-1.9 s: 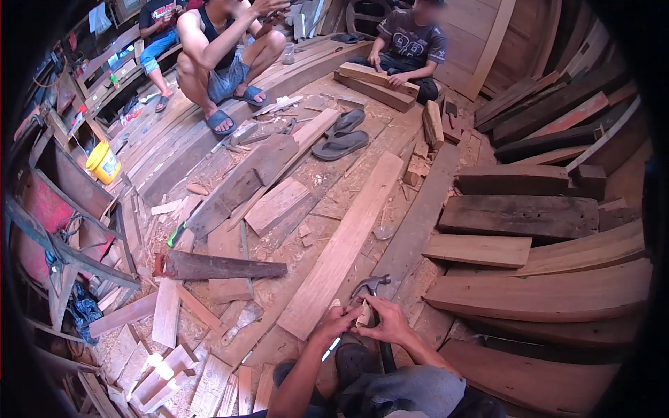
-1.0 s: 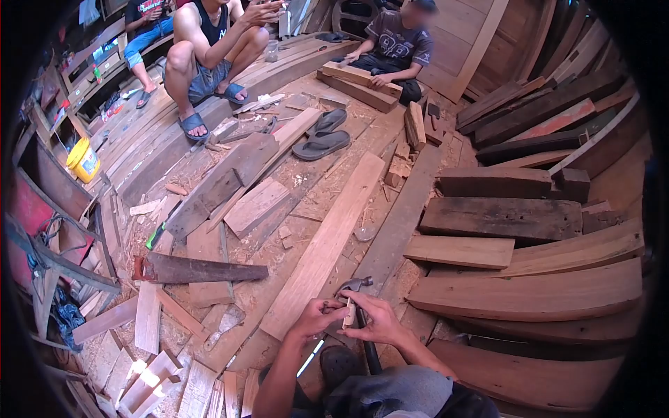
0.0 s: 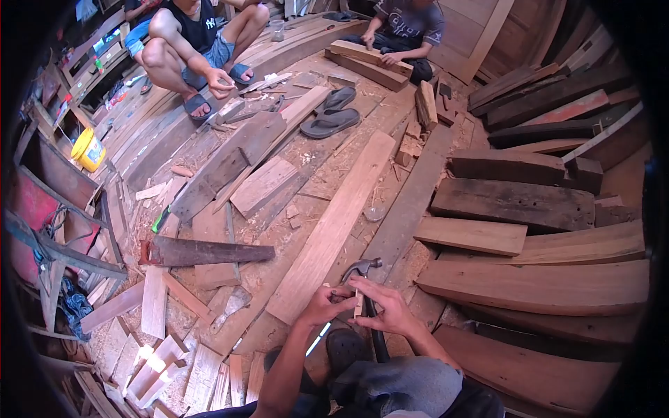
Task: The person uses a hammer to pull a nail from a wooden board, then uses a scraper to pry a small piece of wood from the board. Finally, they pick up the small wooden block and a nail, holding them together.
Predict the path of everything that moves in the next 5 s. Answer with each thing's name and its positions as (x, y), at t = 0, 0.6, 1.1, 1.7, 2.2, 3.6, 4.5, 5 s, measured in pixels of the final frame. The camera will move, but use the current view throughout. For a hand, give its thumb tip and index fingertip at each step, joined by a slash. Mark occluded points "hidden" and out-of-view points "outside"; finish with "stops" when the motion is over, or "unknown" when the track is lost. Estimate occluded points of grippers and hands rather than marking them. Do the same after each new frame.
small wooden block: (359, 302) (359, 301) (359, 302) (362, 300) (389, 263) (285, 254) (266, 256) (261, 263)
long metal nail: hidden hidden hidden hidden (344, 269) (238, 256) (234, 257) (234, 270)
left hand: (355, 303)/(356, 299) (353, 297)/(354, 296) (352, 299)/(354, 299) (354, 296)/(356, 298) (361, 264)/(362, 266) (263, 246)/(260, 254) (261, 254)/(239, 264) (261, 262)/(258, 260)
right hand: (355, 320)/(355, 281) (353, 322)/(357, 281) (354, 323)/(358, 284) (355, 318)/(362, 282) (382, 281)/(395, 235) (269, 253)/(291, 244) (278, 258)/(308, 269) (270, 266)/(301, 272)

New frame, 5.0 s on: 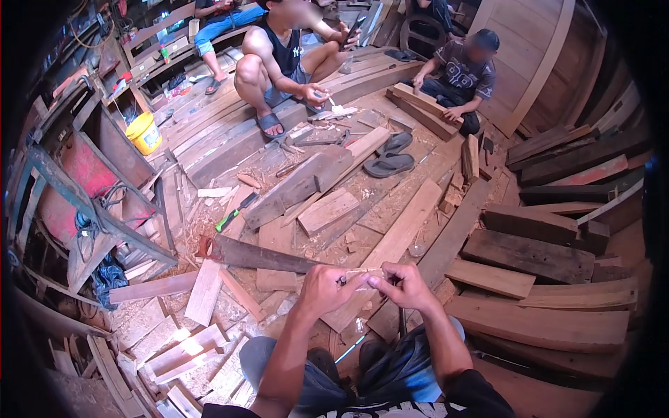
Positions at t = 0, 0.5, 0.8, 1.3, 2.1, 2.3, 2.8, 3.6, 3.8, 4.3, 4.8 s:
small wooden block: (363, 278) (369, 271) (369, 271) (366, 275) (369, 267) (370, 264) (381, 245) (384, 254) (384, 258) (381, 269) (383, 271)
long metal nail: (342, 280) (348, 279) (349, 277) (345, 277) (347, 275) (346, 271) (334, 265) (347, 264) (342, 267) stops
left hand: (367, 277)/(359, 275) (373, 271)/(362, 270) (371, 268)/(365, 267) (370, 268)/(368, 268) (371, 264)/(363, 268) (367, 260)/(358, 267) (350, 247)/(351, 264) (361, 250)/(357, 251) (365, 253)/(360, 257) (369, 256)/(365, 257) (370, 257)/(363, 258)
right hand: (371, 280)/(387, 287) (374, 273)/(388, 275) (372, 274)/(388, 278) (374, 275)/(368, 282) (376, 269)/(374, 269) (378, 265)/(379, 271) (383, 256)/(389, 271) (383, 266)/(393, 282) (382, 272)/(396, 287) (376, 289)/(388, 296) (379, 286)/(389, 289)

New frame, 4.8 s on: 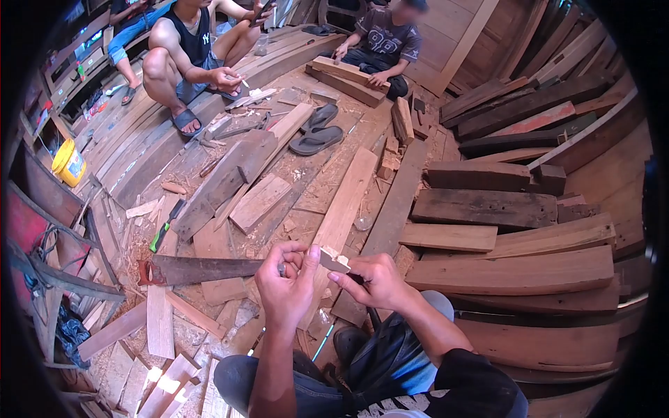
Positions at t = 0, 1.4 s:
small wooden block: (332, 260) (268, 236)
long metal nail: (283, 269) (294, 284)
left hand: (313, 247)/(306, 250) (244, 243)/(252, 237)
right hand: (333, 279)/(346, 279) (318, 298)/(315, 300)

